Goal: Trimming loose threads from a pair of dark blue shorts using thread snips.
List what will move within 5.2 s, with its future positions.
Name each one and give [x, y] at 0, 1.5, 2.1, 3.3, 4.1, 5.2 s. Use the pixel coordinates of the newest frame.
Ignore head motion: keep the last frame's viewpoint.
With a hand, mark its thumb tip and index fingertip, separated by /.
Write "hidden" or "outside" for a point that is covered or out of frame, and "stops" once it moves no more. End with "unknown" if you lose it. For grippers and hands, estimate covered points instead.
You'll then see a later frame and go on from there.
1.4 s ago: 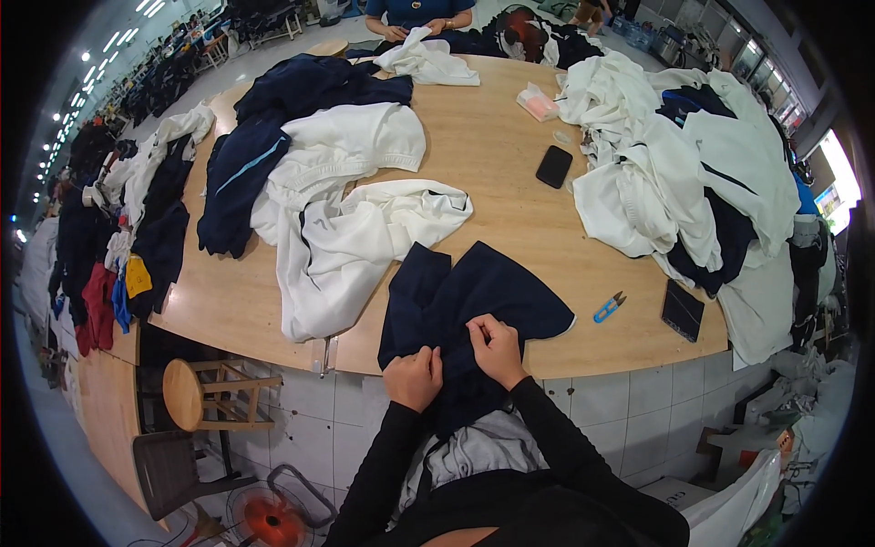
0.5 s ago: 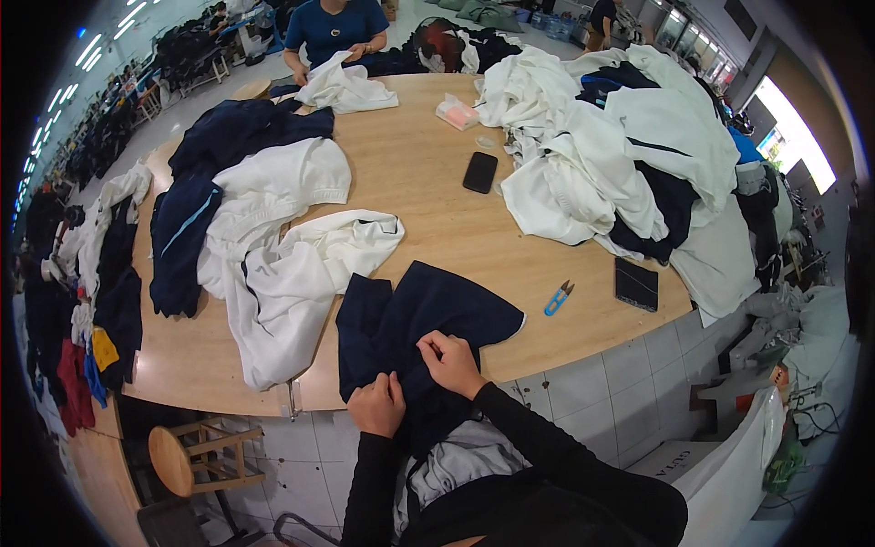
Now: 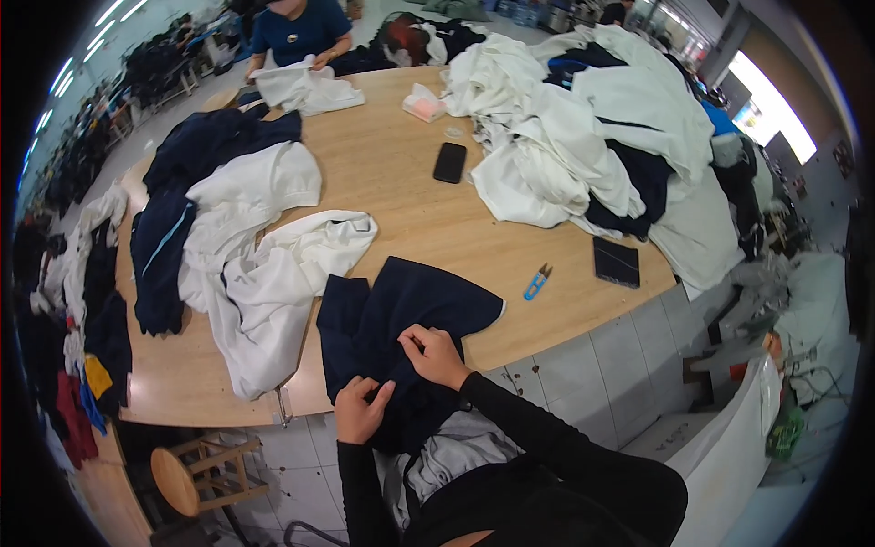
dark blue shorts: [401, 332] [376, 354] [368, 364] [398, 336] [402, 336] [366, 367]
left hand: [387, 387]/[374, 392] [396, 422]/[384, 403] [393, 431]/[383, 408] [389, 437]/[384, 416] [397, 420]/[391, 404] [382, 428]/[380, 411]
right hand: [403, 340]/[405, 341] [432, 367]/[425, 360] [404, 402]/[400, 393] [402, 411]/[404, 404] [405, 397]/[407, 391] [536, 295]/[533, 275]

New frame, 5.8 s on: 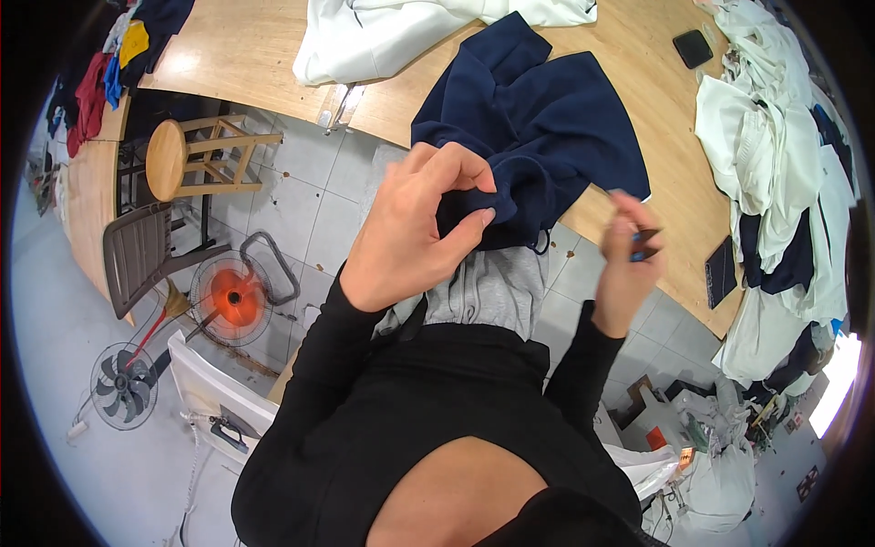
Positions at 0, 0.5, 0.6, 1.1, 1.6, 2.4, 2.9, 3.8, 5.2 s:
blue thread snips: [643, 246] [538, 240] [534, 238] [556, 239] [535, 234] [532, 229] [549, 222] [539, 221] [526, 228]
left hand: [475, 209]/[479, 182] [486, 223]/[498, 197] [488, 228]/[503, 204] [488, 218]/[490, 209] [485, 212]/[478, 204] [489, 216]/[482, 209] [489, 214]/[483, 205] [491, 207]/[493, 190] [492, 213]/[484, 209]
right hand: [615, 215]/[623, 194] [519, 226]/[523, 214] [517, 232]/[520, 216] [524, 221]/[537, 209] [507, 229]/[539, 213] [511, 229]/[534, 207] [527, 220]/[553, 198] [520, 218]/[549, 199] [513, 229]/[536, 203]

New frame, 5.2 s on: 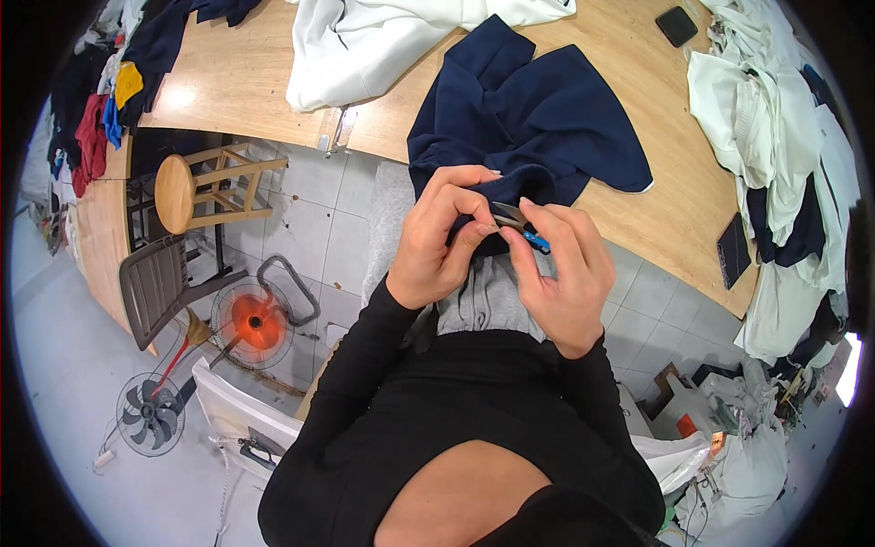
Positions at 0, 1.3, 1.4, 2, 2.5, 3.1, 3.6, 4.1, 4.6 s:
dark blue shorts: [524, 123] [505, 154] [508, 156] [517, 159] [523, 136] [538, 151] [528, 143] [534, 150] [545, 154]
blue thread snips: [525, 231] [689, 213] stops
left hand: [491, 220]/[482, 216] [385, 189]/[366, 201] [393, 185]/[353, 204] [363, 171]/[338, 173] [465, 183]/[447, 143] [478, 207]/[479, 194] [474, 221]/[482, 198] [497, 268]/[514, 264] [485, 230]/[491, 201]
right hand: [513, 233]/[531, 205] [627, 222]/[635, 236] [644, 225]/[652, 247] [647, 224]/[651, 253] [467, 253]/[480, 217] [569, 228]/[572, 179] [508, 257]/[504, 213] [567, 210]/[562, 180] [600, 231]/[609, 176]

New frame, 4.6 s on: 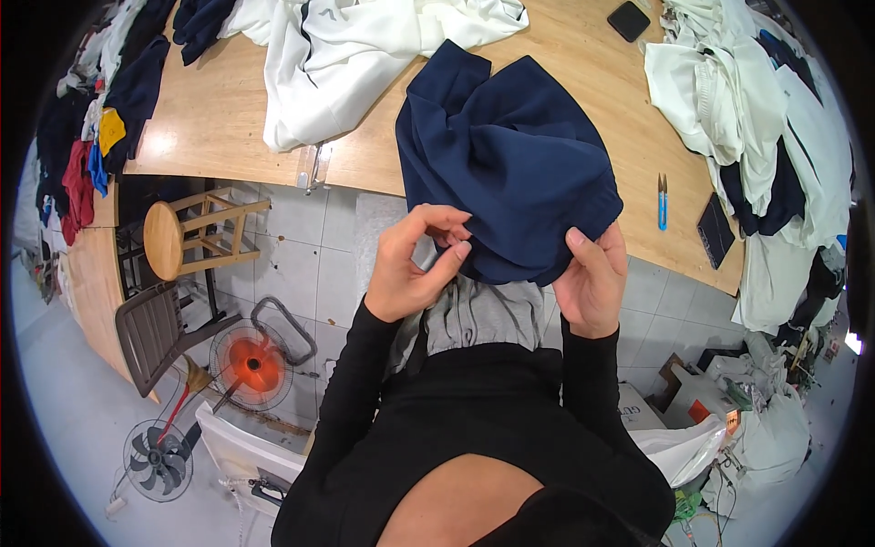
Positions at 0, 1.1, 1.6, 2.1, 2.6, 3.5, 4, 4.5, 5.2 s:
dark blue shorts: [510, 167] [533, 194] [506, 179] [498, 167] [489, 156] [494, 162] [483, 154] [475, 154] [483, 150]
left hand: [463, 247]/[464, 219] [405, 210]/[400, 220] [457, 231]/[447, 203] [426, 164]/[416, 156] [396, 188]/[390, 175] [489, 218]/[466, 176] [419, 171]/[407, 147] [430, 166]/[426, 145] [479, 155]/[488, 129]
right hand: [571, 233]/[575, 179] [671, 232]/[687, 187] [584, 224]/[589, 208] [580, 189]/[584, 190] [577, 178]/[581, 167] [594, 183]/[586, 155] [585, 204]/[600, 188] [617, 213]/[616, 202] [562, 197]/[561, 189]

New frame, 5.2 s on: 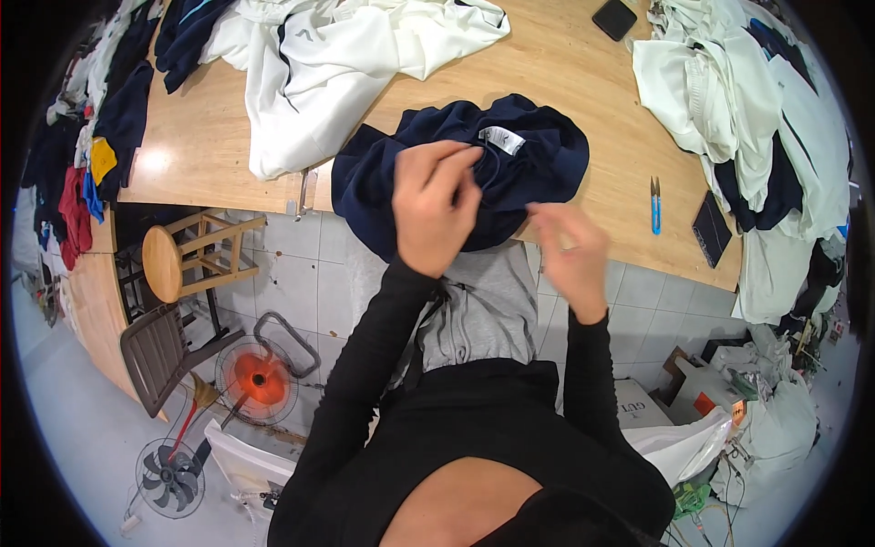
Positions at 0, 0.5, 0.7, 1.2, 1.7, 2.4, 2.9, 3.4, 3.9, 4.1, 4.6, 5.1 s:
blue thread snips: [655, 206] [649, 203] [631, 200] [536, 183] [545, 180] [522, 203] [511, 209] [597, 216] [559, 238] [549, 257] [545, 266] [532, 253]
left hand: [466, 175]/[474, 150] [510, 159]/[505, 154] [505, 164]/[500, 163] [502, 172]/[497, 168] [508, 182]/[506, 180] [474, 176]/[471, 175] [472, 197]/[469, 197] [278, 194]/[251, 185] [492, 194]/[490, 167] [492, 192]/[492, 169] [517, 198]/[528, 188] [491, 191]/[488, 177]
right hand: [553, 213]/[552, 205] [650, 207]/[657, 201] [638, 197]/[636, 187] [523, 189]/[538, 173] [533, 183]/[547, 169] [514, 210]/[524, 191] [504, 215]/[515, 195] [570, 201]/[588, 184] [551, 212]/[552, 198] [550, 225]/[551, 217] [547, 227]/[547, 220] [533, 237]/[531, 217]

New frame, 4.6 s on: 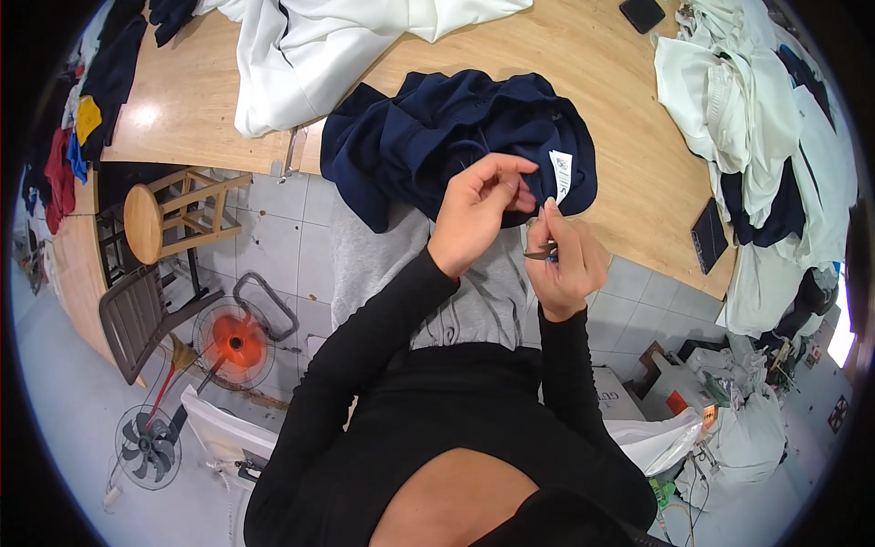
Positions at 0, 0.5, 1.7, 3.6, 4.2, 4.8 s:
dark blue shorts: [461, 144] [460, 142] [456, 143] [459, 143] [462, 146] [540, 59]
blue thread snips: [545, 254] [530, 239] [532, 231] [642, 188] stops
left hand: [519, 178]/[532, 168] [493, 167]/[491, 152] [478, 179]/[488, 168] [457, 189]/[446, 162] [418, 172]/[403, 149] outside
right hand: [549, 212]/[551, 205] [532, 220]/[534, 200] [517, 211]/[516, 199] [564, 170]/[577, 161] [597, 172]/[615, 158] unknown

